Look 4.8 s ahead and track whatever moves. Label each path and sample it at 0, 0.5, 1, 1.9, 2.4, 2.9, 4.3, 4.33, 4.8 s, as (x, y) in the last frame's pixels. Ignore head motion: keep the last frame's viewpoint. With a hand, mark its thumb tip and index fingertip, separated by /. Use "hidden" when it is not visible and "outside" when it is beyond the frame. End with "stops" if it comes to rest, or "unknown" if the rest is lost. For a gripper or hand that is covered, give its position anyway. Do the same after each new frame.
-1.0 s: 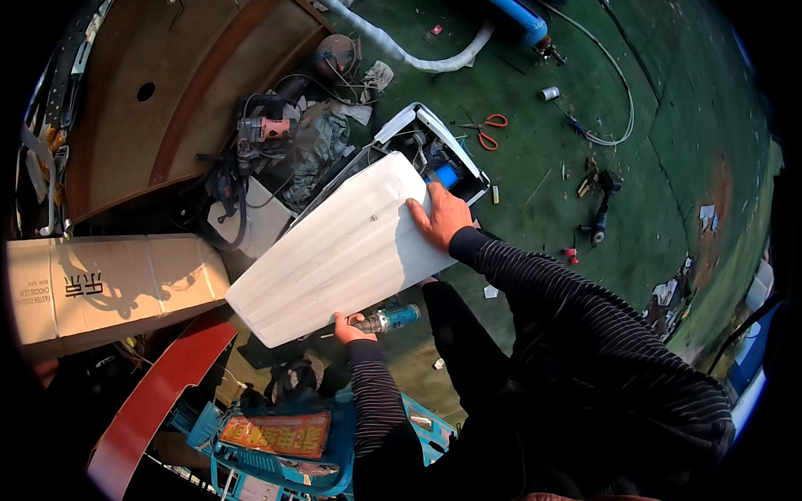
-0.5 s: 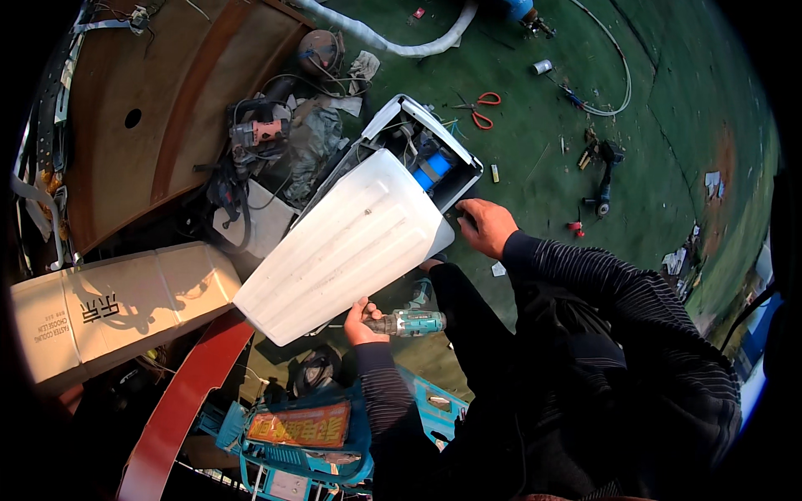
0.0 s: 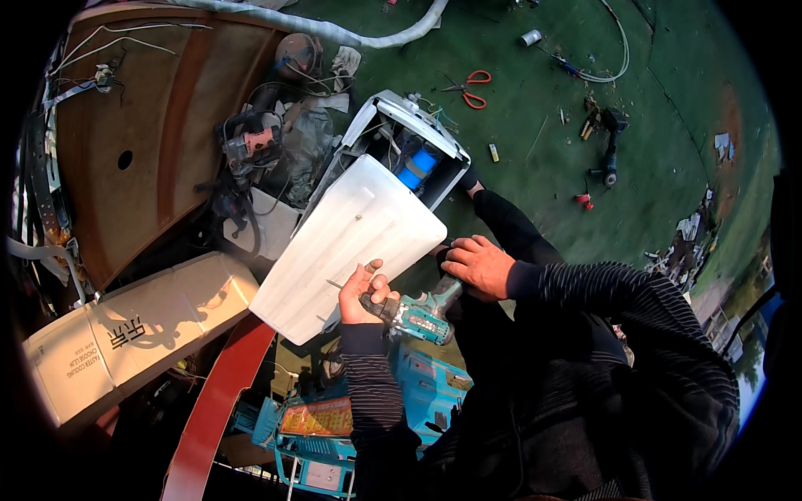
white air conditioner top cover: (348, 245) (348, 245) (348, 245) (333, 257) (331, 258) (327, 259) (348, 248) stops
teal cordless drill: (420, 321) (390, 289) (377, 267) (383, 269) (383, 269) (383, 269) (301, 339) (301, 339) (300, 347)
left hand: (359, 266)/(378, 263) (345, 257)/(346, 257) (358, 251)/(347, 248) (347, 203)/(316, 249) (356, 200)/(317, 247) (355, 203)/(317, 249) (284, 331)/(278, 329) stops
right hand: (469, 285)/(443, 265) (427, 271)/(421, 263) (405, 261)/(401, 250) (361, 177)/(379, 155) (371, 187)/(390, 155) (375, 185)/(394, 156) (405, 172)/(417, 174) (405, 173)/(418, 174) (399, 171)/(424, 163)

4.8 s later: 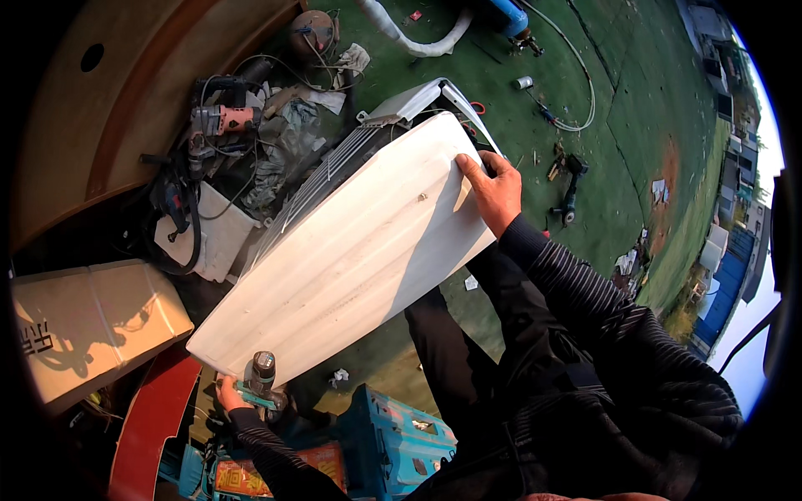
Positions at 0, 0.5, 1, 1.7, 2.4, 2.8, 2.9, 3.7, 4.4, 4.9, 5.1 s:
white air conditioner top cover: (353, 257) (369, 221) (366, 217) (387, 208) (457, 190) (451, 189) (449, 188) (299, 266) (364, 227) stops
teal cordless drill: (258, 392) (294, 382) (292, 373) (334, 383) (575, 233) (565, 224) (569, 205) (556, 146) (548, 146) (540, 149) (539, 146)
left hand: (229, 376)/(227, 370) (261, 369)/(254, 359) (256, 352)/(242, 353) (285, 370)/(260, 368) (515, 219)/(484, 201) (455, 138)/(424, 94) (443, 118)/(413, 75) (246, 348)/(260, 366) (246, 358)/(260, 357) (255, 355)/(267, 353) (259, 359)/(268, 368)
right hand: (461, 160)/(474, 162) (456, 122)/(477, 118) (449, 131)/(475, 115) (513, 177)/(516, 169) (551, 279)/(548, 255) (549, 265)/(543, 274) (537, 243)/(533, 254) (525, 177)/(518, 179) (516, 172)/(514, 167) (507, 171)/(511, 170) (504, 168)/(509, 168)

